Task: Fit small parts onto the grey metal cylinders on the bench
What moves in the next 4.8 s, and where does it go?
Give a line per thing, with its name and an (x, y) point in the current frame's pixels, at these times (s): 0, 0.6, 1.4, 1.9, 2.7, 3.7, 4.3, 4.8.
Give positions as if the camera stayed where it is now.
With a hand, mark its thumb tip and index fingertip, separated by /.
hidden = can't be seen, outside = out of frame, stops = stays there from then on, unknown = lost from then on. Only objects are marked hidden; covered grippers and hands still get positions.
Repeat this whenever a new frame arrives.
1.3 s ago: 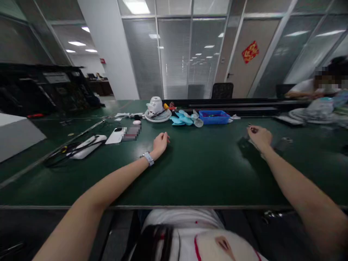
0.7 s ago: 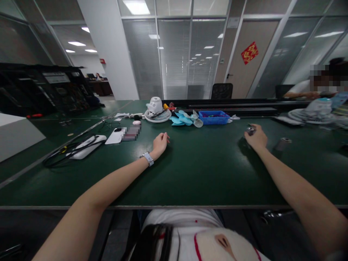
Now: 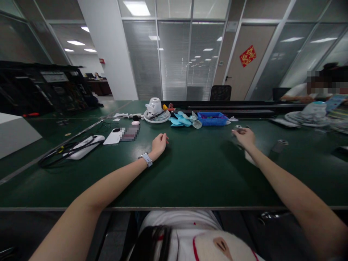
grey metal cylinder: (240, 131) (188, 144) (183, 144) (239, 132) stops
small dark screw: hidden hidden (175, 146) (174, 147) hidden (236, 126) (237, 125) hidden
left hand: (165, 133)/(168, 139) (185, 143)/(191, 139) (174, 146)/(172, 140) (164, 139)/(168, 137) (160, 141)/(165, 141) stops
right hand: (232, 131)/(238, 130) (182, 147)/(183, 142) (181, 149)/(183, 142) (233, 132)/(238, 131) (173, 149)/(169, 146) (238, 126)/(235, 124) (239, 126)/(238, 124) (231, 132)/(240, 126)

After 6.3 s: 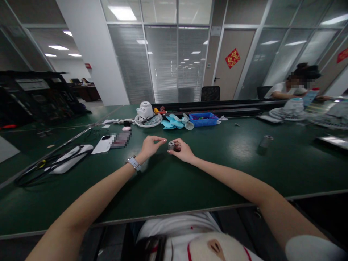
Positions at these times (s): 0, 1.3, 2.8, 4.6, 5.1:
grey metal cylinder: (171, 146) (235, 134) (235, 134) hidden (172, 144)
small dark screw: (166, 141) hidden (234, 125) hidden hidden
left hand: (166, 140)/(166, 140) (153, 142)/(157, 141) (155, 142)/(159, 142) (158, 141)/(160, 139) (172, 142)/(173, 142)
right hand: (168, 152)/(171, 144) (166, 153)/(162, 149) (236, 126)/(232, 125) unknown

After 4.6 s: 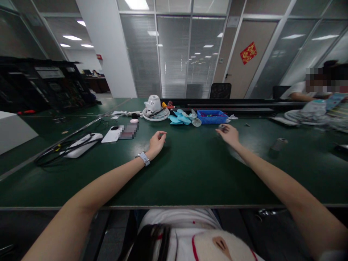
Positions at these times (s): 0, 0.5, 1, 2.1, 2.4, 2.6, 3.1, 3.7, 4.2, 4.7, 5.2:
grey metal cylinder: hidden (180, 138) (179, 140) (240, 132) stops
small dark screw: hidden hidden (173, 142) (173, 144) (170, 145) (169, 145) (197, 126) (240, 124) (241, 124) (241, 126) hidden
left hand: (165, 135)/(166, 134) (179, 137)/(179, 137) (173, 141)/(173, 141) (161, 128)/(166, 135) (162, 129)/(166, 137) (161, 129)/(165, 137) (161, 129)/(165, 137) (162, 129)/(165, 137) stops

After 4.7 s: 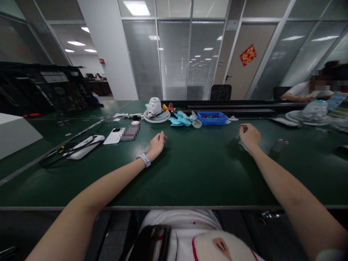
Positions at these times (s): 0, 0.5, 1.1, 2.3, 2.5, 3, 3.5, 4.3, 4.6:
grey metal cylinder: (240, 134) (241, 131) (241, 132) (176, 141) (179, 142) (246, 131) (243, 134) stops
small dark screw: (241, 127) hidden hidden (170, 143) (173, 145) (172, 145) (172, 145) (236, 124) (244, 128)
left hand: (163, 131)/(166, 139) (163, 133)/(166, 139) (164, 133)/(166, 139) (172, 141)/(172, 142) (173, 145)/(173, 145) (168, 137)/(169, 138) (166, 135)/(166, 138) stops
right hand: (243, 128)/(241, 125) (238, 131)/(240, 127) (234, 131)/(240, 130) (172, 145)/(175, 140) (176, 142)/(179, 138) (239, 131)/(246, 130) (194, 140)/(194, 134) (236, 124)/(237, 124) (244, 127)/(246, 127)

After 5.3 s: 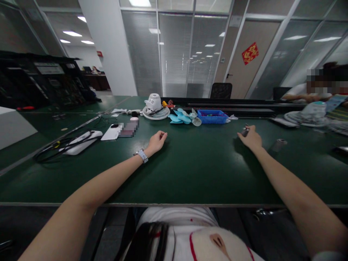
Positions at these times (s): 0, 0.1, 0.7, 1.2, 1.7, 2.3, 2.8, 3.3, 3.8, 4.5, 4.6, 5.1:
grey metal cylinder: (245, 132) (244, 132) (244, 132) (237, 129) (178, 138) (178, 139) (221, 126) (245, 132) stops
small dark screw: hidden hidden hidden hidden hidden (173, 134) (172, 139) (170, 143) (170, 143) (252, 125) (250, 126) (247, 128)
left hand: (166, 134)/(166, 136) (166, 134)/(166, 136) (166, 134)/(166, 137) (167, 134)/(166, 136) (173, 134)/(173, 132) (173, 135)/(173, 135) (170, 139)/(171, 137) (164, 133)/(166, 134) stops
right hand: (238, 133)/(247, 128) (238, 134)/(247, 128) (238, 135)/(247, 128) (229, 130)/(237, 124) (176, 143)/(177, 129) (176, 144)/(175, 135) (215, 129)/(219, 124) (239, 133)/(248, 127) (171, 144)/(171, 140) (253, 125)/(254, 124) (252, 127)/(253, 127) (247, 129)/(248, 129)

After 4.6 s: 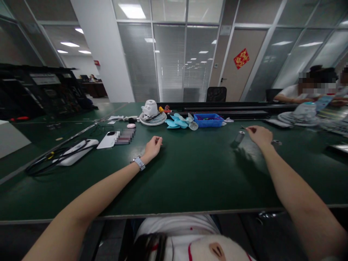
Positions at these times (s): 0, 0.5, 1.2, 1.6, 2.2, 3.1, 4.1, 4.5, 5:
grey metal cylinder: (240, 136) (240, 136) (243, 134) (242, 134) (242, 135) (175, 146) (237, 128) (243, 135) (243, 135)
small dark screw: (245, 128) (242, 130) hidden hidden hidden hidden (165, 148) stops
left hand: (161, 138)/(161, 140) (161, 138)/(161, 140) (162, 138)/(161, 140) (157, 137)/(157, 138) (157, 137)/(158, 138) (175, 141)/(176, 138) (158, 135)/(159, 137) (155, 133)/(153, 135) (154, 133)/(151, 135)
right hand: (247, 129)/(248, 129) (243, 131)/(244, 131) (236, 135)/(242, 133) (236, 135)/(241, 134) (237, 136)/(239, 137) (170, 149)/(173, 151) (229, 128)/(233, 130) (236, 132)/(249, 128) (165, 147)/(167, 143)

